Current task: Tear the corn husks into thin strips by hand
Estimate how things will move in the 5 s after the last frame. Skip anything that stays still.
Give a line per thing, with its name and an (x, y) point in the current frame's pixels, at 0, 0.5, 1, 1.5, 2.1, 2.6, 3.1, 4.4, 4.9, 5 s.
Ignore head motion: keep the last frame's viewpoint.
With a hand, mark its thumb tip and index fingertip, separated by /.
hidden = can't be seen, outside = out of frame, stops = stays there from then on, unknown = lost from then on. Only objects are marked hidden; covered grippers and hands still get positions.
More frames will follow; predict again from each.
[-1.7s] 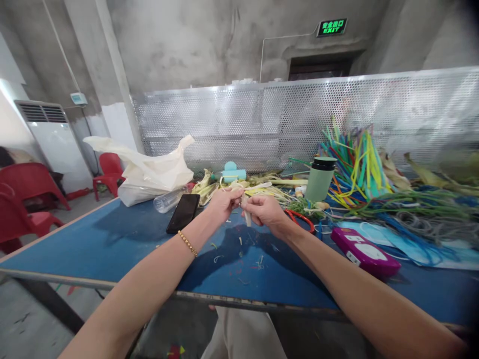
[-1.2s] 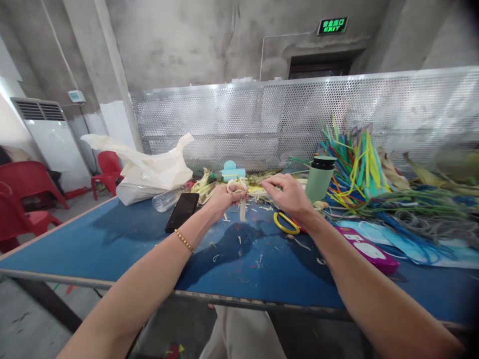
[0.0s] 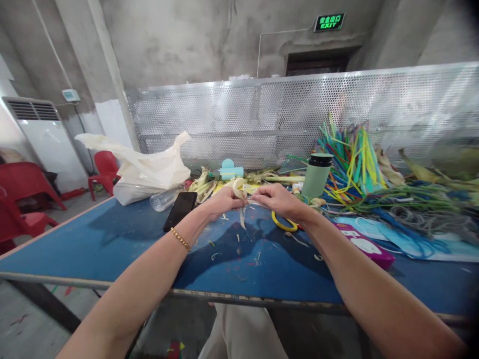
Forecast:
left hand: (251, 204)/(246, 205) (249, 207)/(243, 210) (246, 208)/(245, 210) (245, 199)/(235, 202) (245, 203)/(240, 202) (241, 200)/(238, 201) (250, 210)/(244, 210) (251, 197)/(247, 196) (247, 195)/(243, 193) (246, 196)/(243, 193)
right hand: (253, 196)/(261, 205) (252, 200)/(259, 211) (255, 206)/(255, 211) (265, 200)/(264, 204) (250, 198)/(258, 207) (261, 184)/(266, 197) (252, 183)/(255, 193) (254, 179)/(257, 196) (258, 177)/(258, 192) (261, 176)/(264, 188)

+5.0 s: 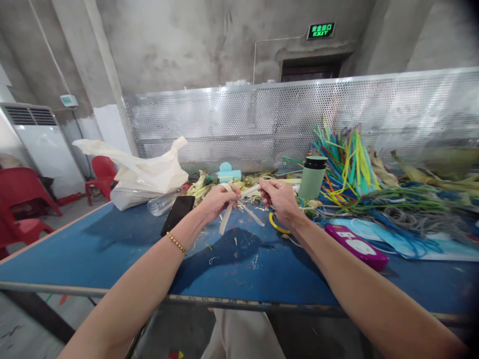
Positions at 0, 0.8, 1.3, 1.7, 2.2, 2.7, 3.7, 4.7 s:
left hand: (242, 199)/(239, 196) (248, 198)/(243, 197) (246, 196)/(242, 200) (249, 196)/(242, 206) (247, 199)/(243, 202) (246, 198)/(243, 200) stops
right hand: (257, 179)/(260, 191) (244, 194)/(250, 200) (245, 194)/(253, 203) (245, 194)/(247, 198) (255, 183)/(260, 192) unknown

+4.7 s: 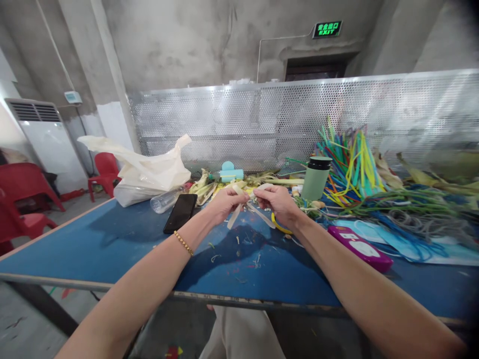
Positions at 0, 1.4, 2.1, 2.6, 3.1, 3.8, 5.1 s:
pale corn husk strips: (247, 198) (249, 209) (251, 212) (254, 218) (249, 217) (245, 223) (238, 195)
left hand: (252, 198)/(249, 198) (258, 213)/(246, 217) (262, 207)/(255, 218) (265, 215)/(259, 225) (258, 213)/(253, 223) (256, 215)/(251, 223) (242, 189)/(241, 190)
right hand: (253, 191)/(258, 199) (256, 187)/(255, 198) (247, 196)/(245, 200) (250, 190)/(255, 192) (250, 191)/(255, 193) (261, 179)/(269, 184) (261, 181)/(259, 187)

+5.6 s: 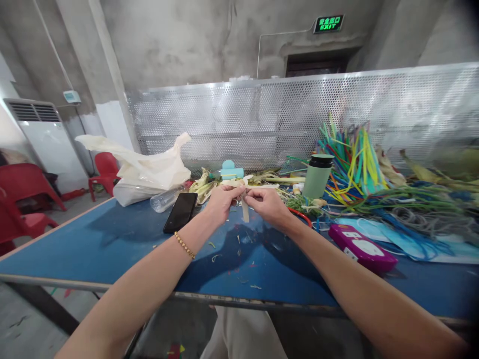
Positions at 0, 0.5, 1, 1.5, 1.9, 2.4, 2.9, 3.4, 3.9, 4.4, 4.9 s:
pale corn husk strips: (244, 199) (241, 190) (255, 202) (253, 205) (241, 195) (242, 194) (243, 191) (244, 189) (239, 186) stops
left hand: (248, 188)/(243, 191) (246, 190)/(243, 192) (257, 209)/(256, 214) (261, 204)/(253, 211) (244, 194)/(244, 196) (246, 193)/(246, 195) (251, 189)/(248, 191) (250, 188)/(244, 190) (241, 183)/(235, 185) (245, 186)/(238, 187) (246, 187)/(240, 187)
right hand: (244, 198)/(247, 206) (248, 191)/(254, 202) (249, 189)/(249, 192) (251, 190)/(250, 192) (250, 193)/(249, 195) (252, 193)/(249, 196) (250, 194)/(248, 196) (250, 195)/(247, 196) (244, 200)/(243, 202) (235, 205)/(234, 205) (242, 198)/(239, 201)

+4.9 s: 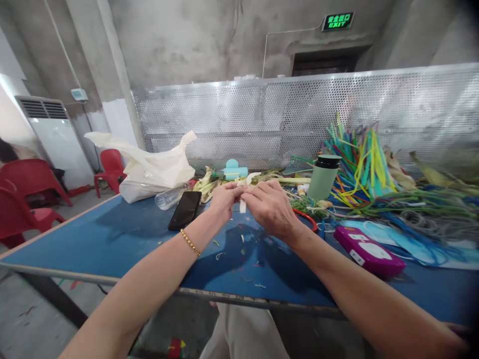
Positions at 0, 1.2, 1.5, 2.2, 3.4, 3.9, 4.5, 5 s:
pale corn husk strips: (247, 184) (257, 185) (259, 185) (254, 189) (249, 189) (251, 191) (252, 194) (252, 195)
left hand: (250, 187)/(244, 187) (257, 187)/(253, 187) (259, 190)/(254, 190) (254, 190)/(248, 190) (245, 190)/(240, 190) (253, 195)/(246, 195) (256, 200)/(251, 201) (257, 203)/(251, 202)
right hand: (247, 198)/(244, 200) (259, 183)/(259, 188) (260, 184)/(263, 190) (259, 181)/(260, 190) (252, 201)/(250, 203) (253, 194)/(252, 200) (254, 192)/(258, 194) (255, 195)/(257, 198)

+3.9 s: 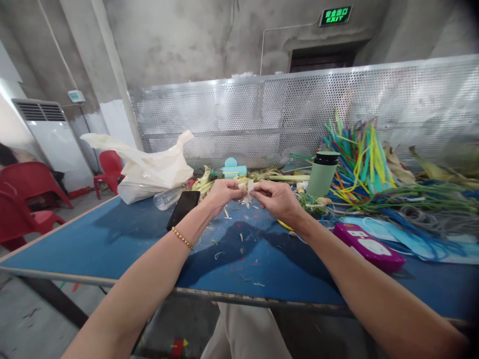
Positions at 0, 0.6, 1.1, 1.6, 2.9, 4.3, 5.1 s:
pale corn husk strips: (249, 189) (251, 193) (251, 193) (251, 192) (252, 197) (246, 204) (246, 205)
left hand: (251, 193)/(244, 194) (254, 199)/(249, 199) (256, 201)/(249, 201) (256, 200)/(245, 198) (251, 206)/(246, 202) (253, 212)/(249, 205) (252, 213)/(248, 204)
right hand: (251, 193)/(250, 198) (252, 190)/(256, 193) (253, 193)/(256, 196) (254, 189)/(255, 193) (258, 192)/(255, 198) (251, 202)/(250, 199) (253, 205)/(247, 199)

